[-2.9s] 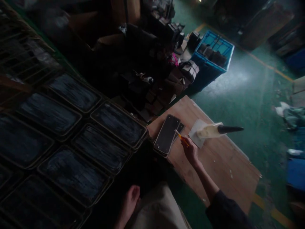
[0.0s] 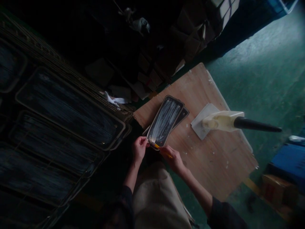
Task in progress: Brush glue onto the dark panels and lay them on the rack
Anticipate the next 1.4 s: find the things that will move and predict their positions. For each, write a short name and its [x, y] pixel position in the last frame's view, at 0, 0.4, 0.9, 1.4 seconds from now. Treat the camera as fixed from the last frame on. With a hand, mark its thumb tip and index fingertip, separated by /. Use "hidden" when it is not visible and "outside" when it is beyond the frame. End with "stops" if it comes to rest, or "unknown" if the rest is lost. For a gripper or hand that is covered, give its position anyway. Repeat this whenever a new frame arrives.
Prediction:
yellow-handled glue brush: [160, 149] [177, 141] [180, 124] [162, 147]
right hand: [162, 153]/[159, 150] [177, 144]/[175, 141] [181, 130]/[179, 127] [163, 148]/[161, 146]

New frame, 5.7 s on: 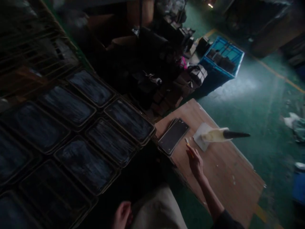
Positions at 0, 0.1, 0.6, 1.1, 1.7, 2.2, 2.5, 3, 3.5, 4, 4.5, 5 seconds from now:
yellow-handled glue brush: [189, 146] [192, 139] [186, 135] [183, 142] [180, 137] [183, 136] [178, 135] [187, 123] [216, 136] [214, 138] [218, 142] [218, 149]
dark rounded panel with tan edge: [173, 136] [173, 136] [178, 134] stops
right hand: [187, 152]/[186, 146] [192, 142]/[190, 138] [186, 138]/[184, 136] [185, 142]/[182, 142] [180, 141]/[177, 139] [184, 137]/[181, 137] [182, 134]/[179, 136] [188, 124]/[187, 123] [217, 137]/[216, 136] [213, 137]/[211, 137] [218, 142]/[217, 141] [221, 149]/[219, 150]

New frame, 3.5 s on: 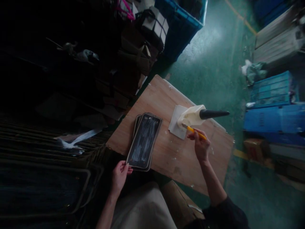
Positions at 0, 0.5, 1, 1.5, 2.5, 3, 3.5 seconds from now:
yellow-handled glue brush: [193, 131] [191, 127] [196, 134] [198, 142] [139, 163] [148, 147] [142, 175]
right hand: [195, 133]/[193, 130] [190, 127]/[188, 125] [197, 135]/[195, 132] [201, 142]/[199, 141] [139, 170]/[137, 165] [149, 152]/[145, 147] [146, 181]/[142, 176]

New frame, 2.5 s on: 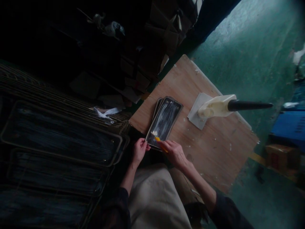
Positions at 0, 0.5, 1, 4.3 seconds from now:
yellow-handled glue brush: [160, 141] [170, 129] [162, 153] [177, 142]
dark rounded panel with tan edge: [164, 123] [164, 124] [164, 123] outside
left hand: [148, 141]/[147, 141] [148, 141]/[147, 142] [148, 141]/[147, 142] [122, 216]/[124, 209]
right hand: [160, 147]/[157, 143] [171, 133]/[168, 128] [165, 158]/[162, 154] [177, 148]/[175, 141]

